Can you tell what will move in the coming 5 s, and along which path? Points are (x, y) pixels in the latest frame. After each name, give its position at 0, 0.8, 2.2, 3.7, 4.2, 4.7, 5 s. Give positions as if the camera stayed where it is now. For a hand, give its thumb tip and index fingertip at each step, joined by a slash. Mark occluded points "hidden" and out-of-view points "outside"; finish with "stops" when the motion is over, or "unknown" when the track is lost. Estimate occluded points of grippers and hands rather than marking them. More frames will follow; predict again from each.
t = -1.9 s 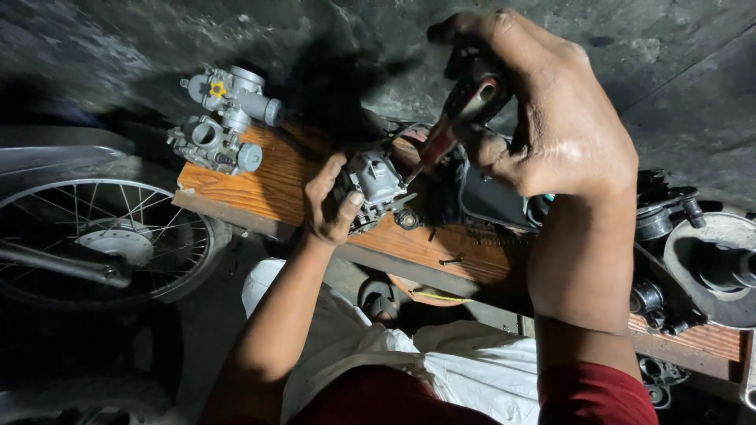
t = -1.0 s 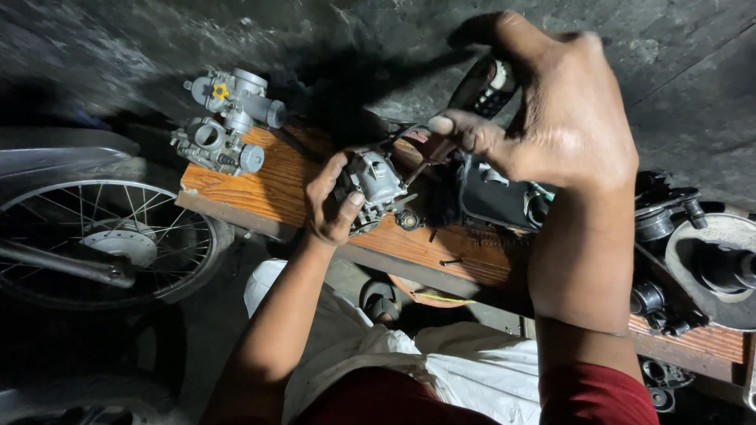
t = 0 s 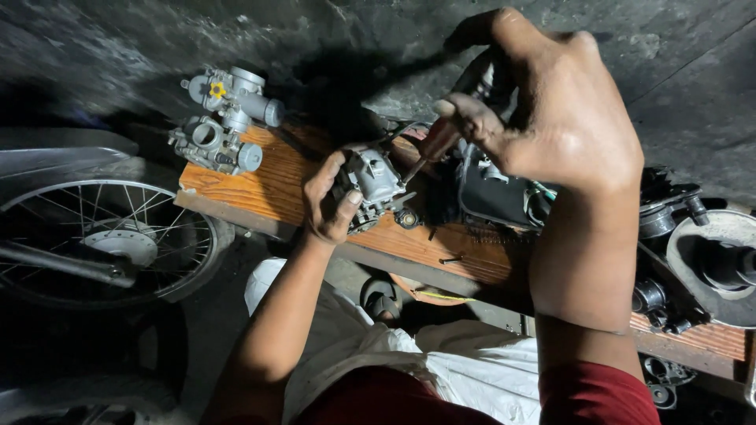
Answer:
right hand: (462, 101)/(500, 73) (424, 89)/(502, 57) (460, 121)/(476, 4) (486, 147)/(457, 19) (447, 122)/(468, 16) (431, 106)/(474, 24) (486, 147)/(450, 29)

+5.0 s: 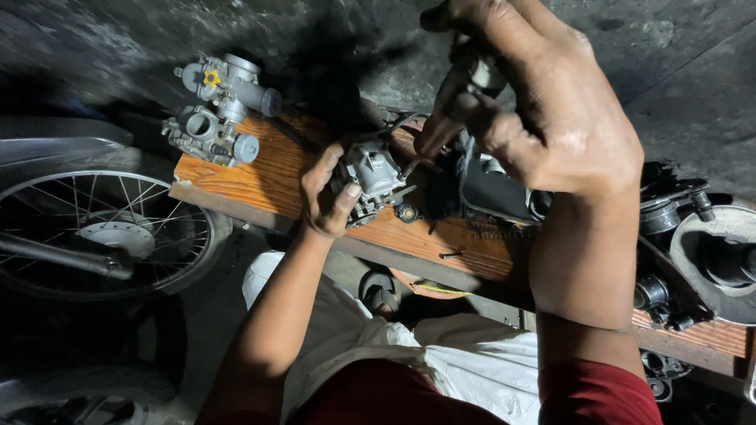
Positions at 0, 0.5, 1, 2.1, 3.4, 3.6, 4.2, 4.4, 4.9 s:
red and black screwdriver: (452, 107) (455, 106) (452, 99) (450, 122) (461, 97) (466, 94) (469, 89) (461, 97) (469, 95)
right hand: (491, 140)/(454, 15) (475, 129)/outside (478, 126)/outside (440, 102)/(478, 8) (453, 117)/(473, 27) (432, 106)/(490, 53) (440, 101)/(494, 57) (449, 122)/(467, 11) (439, 113)/(488, 60)

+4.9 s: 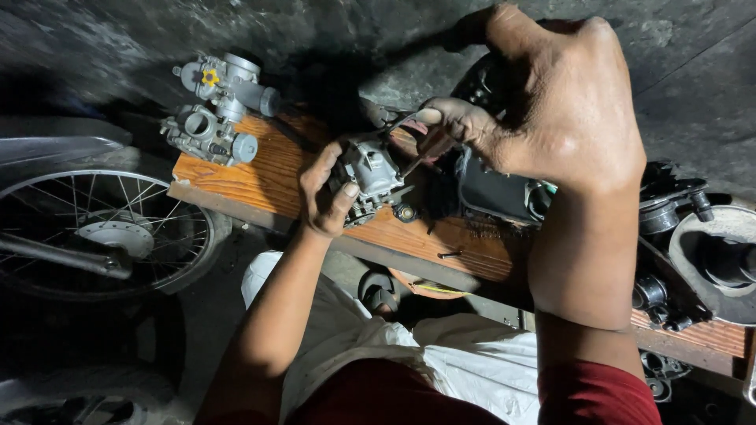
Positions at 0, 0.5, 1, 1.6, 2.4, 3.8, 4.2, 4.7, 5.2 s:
red and black screwdriver: (469, 92) (463, 94) (457, 102) (453, 104) (455, 97) (449, 101) (457, 92) (472, 72) (449, 65)
right hand: (438, 110)/(488, 56) (459, 114)/(497, 59) (489, 131)/(451, 35) (465, 125)/(462, 2) (457, 118)/(465, 23) (462, 122)/(456, 29) (451, 106)/(479, 56) (479, 49)/outside (454, 48)/outside

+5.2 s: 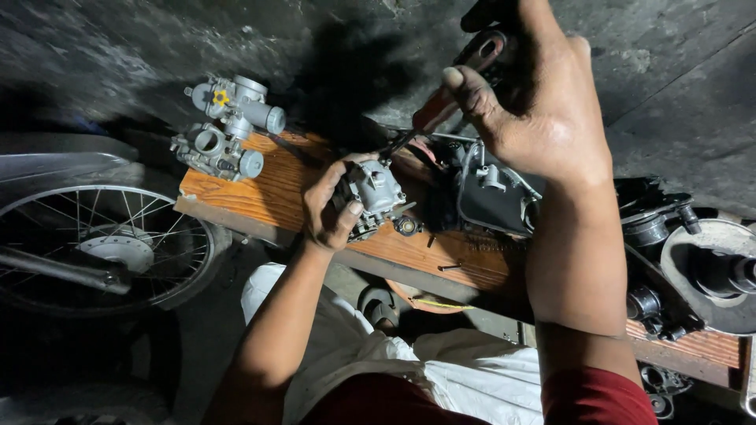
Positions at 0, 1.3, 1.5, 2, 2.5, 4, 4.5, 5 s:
red and black screwdriver: (449, 92) (435, 109) (437, 109) (438, 98) (434, 103) stops
right hand: (454, 78)/(476, 18) (482, 137)/(449, 62) (486, 143)/(449, 59) (438, 114)/(443, 6) (464, 113)/(450, 9) (429, 104)/(456, 12) (415, 117)/(451, 22) (436, 104)/(452, 9)

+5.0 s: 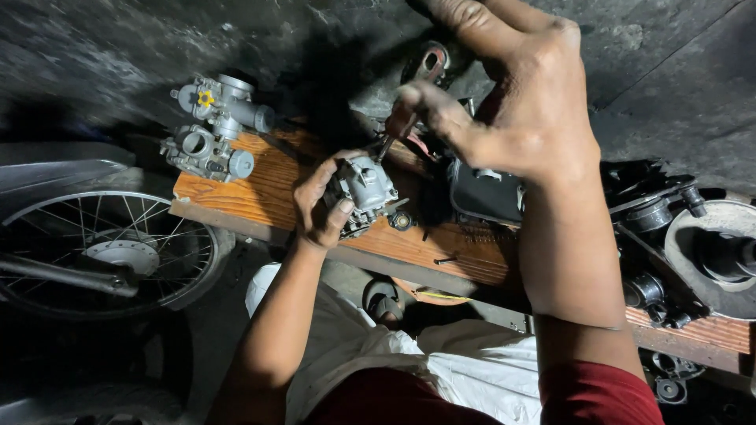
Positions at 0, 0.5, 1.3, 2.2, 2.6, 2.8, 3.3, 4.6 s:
right hand: (418, 92)/outside (407, 96)/(425, 4) (400, 111)/(413, 21) (437, 112)/outside (423, 111)/outside (455, 117)/outside (404, 101)/(419, 10) (410, 104)/(410, 18)

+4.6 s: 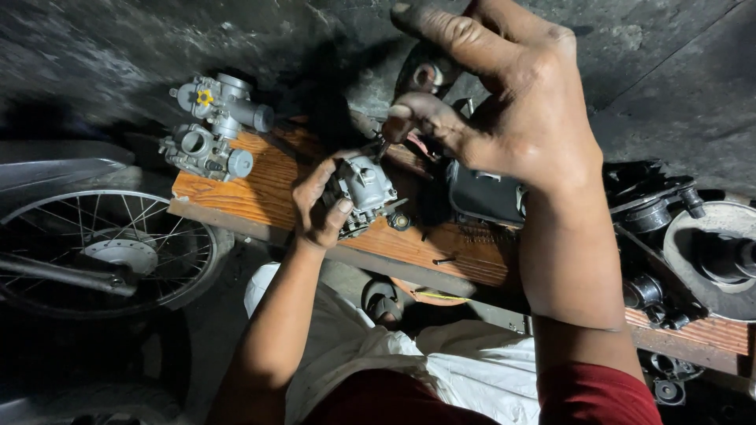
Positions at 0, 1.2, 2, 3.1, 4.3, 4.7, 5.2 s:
red and black screwdriver: (411, 92) (416, 98) (416, 108) (416, 116) (415, 112) (415, 104) (415, 93)
right hand: (409, 103)/(410, 17) (446, 118)/outside (398, 91)/(451, 45) (413, 99)/(450, 47) (409, 93)/(438, 5) (412, 81)/(439, 20) (415, 102)/(418, 4)

